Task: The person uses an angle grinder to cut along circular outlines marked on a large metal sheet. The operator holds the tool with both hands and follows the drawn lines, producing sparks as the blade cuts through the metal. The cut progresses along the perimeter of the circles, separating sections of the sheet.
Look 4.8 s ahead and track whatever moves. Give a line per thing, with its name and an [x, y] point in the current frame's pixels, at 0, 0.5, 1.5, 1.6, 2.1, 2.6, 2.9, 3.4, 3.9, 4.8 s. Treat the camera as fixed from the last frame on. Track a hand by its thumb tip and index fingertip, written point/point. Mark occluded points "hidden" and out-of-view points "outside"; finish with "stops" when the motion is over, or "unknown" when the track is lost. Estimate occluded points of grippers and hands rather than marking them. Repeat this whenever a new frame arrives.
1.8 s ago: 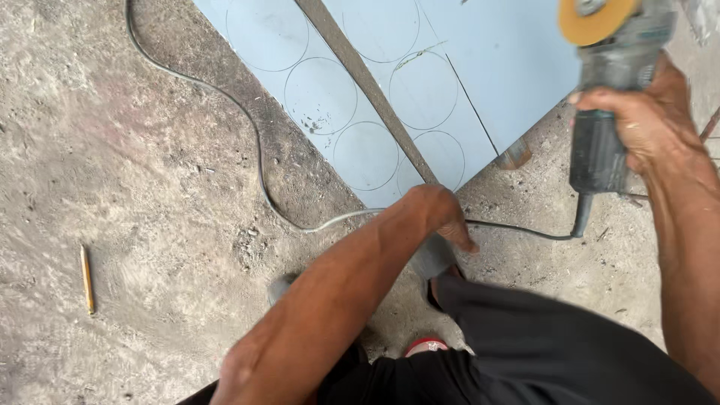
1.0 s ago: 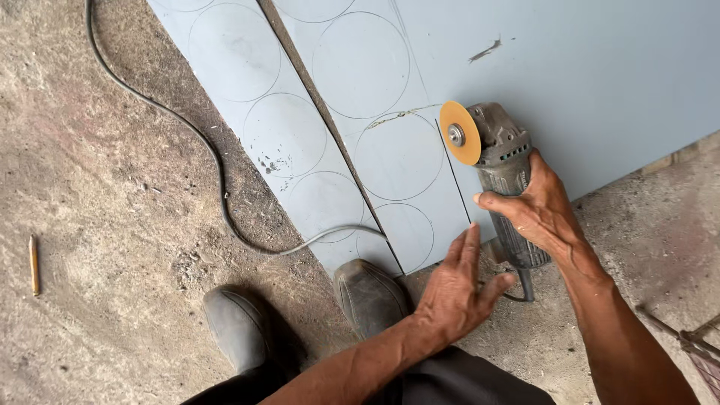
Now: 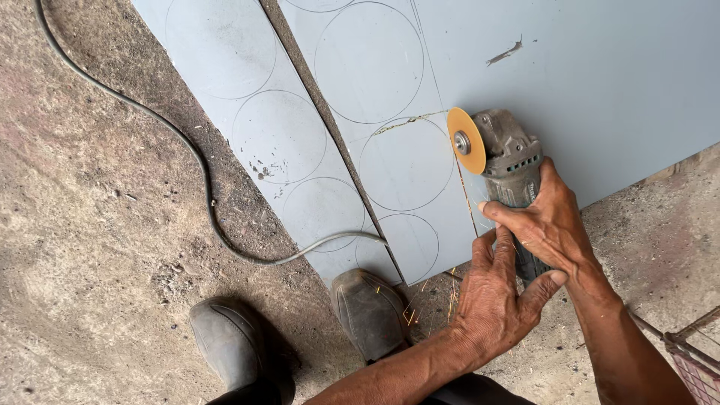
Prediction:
angle grinder with orange disc: [512, 178] [511, 174] [510, 178] [509, 177] [510, 166] [510, 160] [509, 166] [509, 156] [507, 157] [506, 150]
left hand: [562, 280]/[498, 226] [572, 283]/[502, 228] [576, 277]/[515, 233] [576, 275]/[512, 231] [579, 264]/[510, 220] [578, 260]/[511, 214] [578, 265]/[511, 222] [581, 256]/[509, 213] [578, 258]/[511, 215] [578, 251]/[510, 214]
right hand: [486, 211]/[517, 159] [487, 208]/[519, 155] [486, 208]/[520, 153] [486, 207]/[520, 153] [486, 198]/[517, 140] [484, 194]/[517, 133] [484, 198]/[517, 142] [483, 192]/[517, 136] [485, 191]/[518, 136] [485, 184]/[512, 134]

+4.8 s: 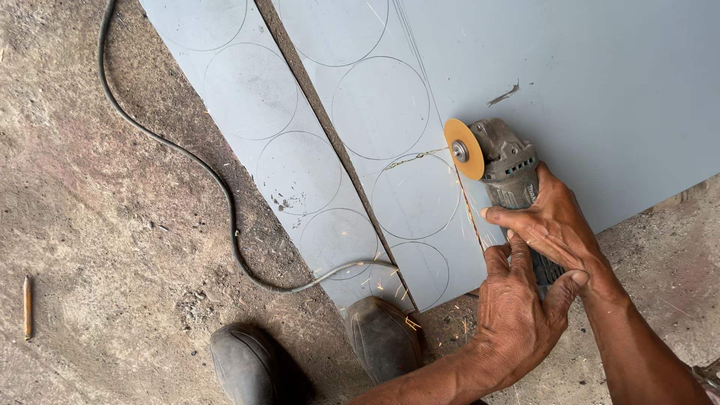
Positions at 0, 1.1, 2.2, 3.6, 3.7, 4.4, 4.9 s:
angle grinder with orange disc: [510, 183] [507, 168] [504, 161] stops
left hand: [585, 281]/[517, 244] [585, 263]/[514, 226] [581, 256]/[509, 219] stops
right hand: [491, 216]/[515, 168] [489, 206]/[514, 146] [485, 198]/[512, 141] [482, 193]/[509, 137] stops

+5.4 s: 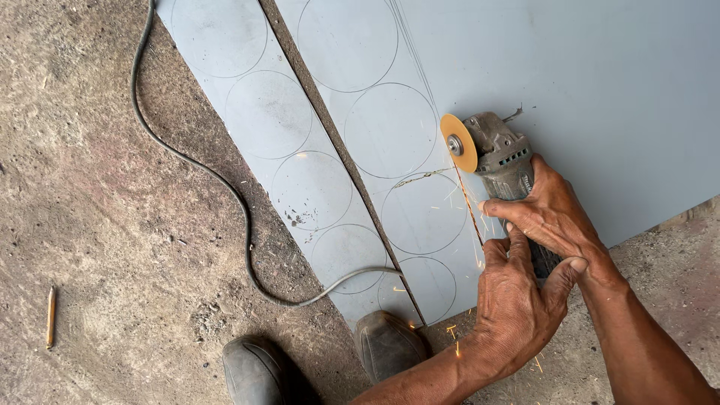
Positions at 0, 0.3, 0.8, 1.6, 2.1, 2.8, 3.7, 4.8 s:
angle grinder with orange disc: [505, 177] [506, 173] [502, 162] [503, 161] [502, 158] [502, 160] [499, 154] [498, 147]
left hand: [584, 267]/[508, 231] [585, 264]/[508, 228] [577, 255]/[505, 221] [578, 256]/[503, 217] [576, 250]/[504, 215] [578, 252]/[501, 215] [577, 244]/[499, 209] [575, 236]/[495, 204]
right hand: [486, 210]/[506, 157] [486, 207]/[506, 156] [481, 196]/[504, 158] [484, 197]/[511, 154] [483, 195]/[507, 149] [482, 197]/[513, 157] [480, 191]/[506, 148] [478, 185]/[507, 144]

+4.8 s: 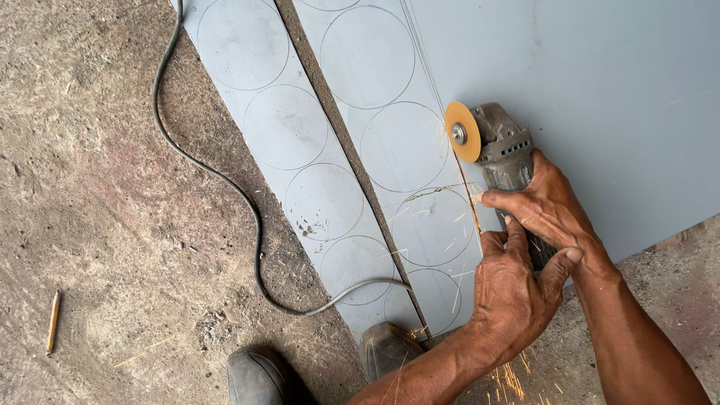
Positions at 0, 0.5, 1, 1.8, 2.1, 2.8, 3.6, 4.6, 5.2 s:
angle grinder with orange disc: [506, 166] [506, 166] [504, 162] [503, 157] [502, 153] [502, 145] [500, 146] [497, 136] [497, 133]
left hand: [582, 255]/[503, 221] [582, 255]/[506, 219] [577, 251]/[505, 217] [577, 245]/[505, 214] [578, 239]/[506, 206] [577, 232]/[504, 202] [576, 232]/[508, 206] [574, 222]/[502, 200] [576, 216]/[503, 195]
right hand: [486, 202]/[513, 164] [486, 200]/[513, 168] [484, 196]/[512, 161] [482, 193]/[507, 153] [481, 189]/[507, 146] [479, 183]/[504, 138] [480, 180]/[495, 144] [476, 173]/[496, 137] [478, 171]/[500, 136]

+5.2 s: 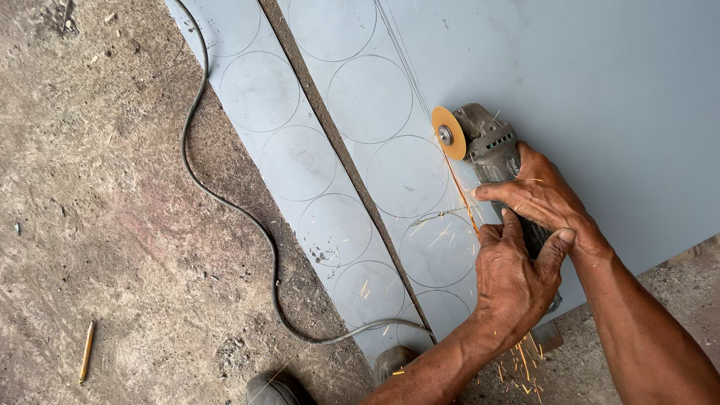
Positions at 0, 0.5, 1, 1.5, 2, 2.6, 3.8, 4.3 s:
angle grinder with orange disc: [495, 161] [495, 156] [492, 152] [491, 149] [488, 141] [490, 149] [485, 138] [485, 140]
left hand: [574, 237]/[506, 219] [571, 234]/[507, 216] [573, 228]/[509, 214] [567, 225]/[503, 208] [562, 217]/[501, 201] [567, 223]/[508, 212] [563, 210]/[506, 205] [563, 210]/[507, 207]
right hand: [480, 197]/[500, 162] [477, 193]/[495, 159] [476, 189]/[492, 157] [474, 188]/[491, 153] [470, 182]/[490, 144] [472, 187]/[493, 155] [466, 178]/[485, 140] [468, 178]/[488, 143]

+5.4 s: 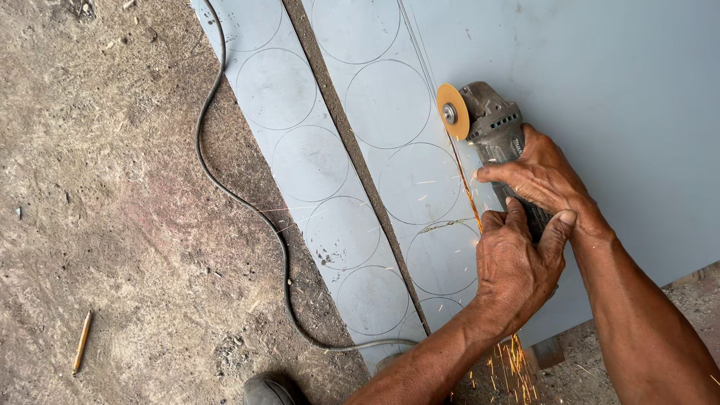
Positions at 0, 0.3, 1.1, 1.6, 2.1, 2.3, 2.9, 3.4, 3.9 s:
angle grinder with orange disc: [498, 141] [498, 144] [496, 138] [494, 128] [494, 132] [494, 131] [493, 128] [492, 125] [486, 110]
left hand: [576, 219]/[523, 219] [578, 222]/[516, 214] [574, 214]/[517, 211] [569, 203]/[513, 201] [572, 207]/[515, 206] [569, 205]/[514, 206] [568, 201]/[515, 203] [567, 199]/[518, 206] [559, 188]/[516, 197]
right hand: [475, 178]/[495, 143] [475, 180]/[497, 143] [474, 176]/[498, 144] [466, 165]/[487, 127] [465, 170]/[488, 133] [467, 167]/[488, 131] [464, 164]/[488, 128] [460, 163]/[491, 124] [453, 149]/[479, 105]

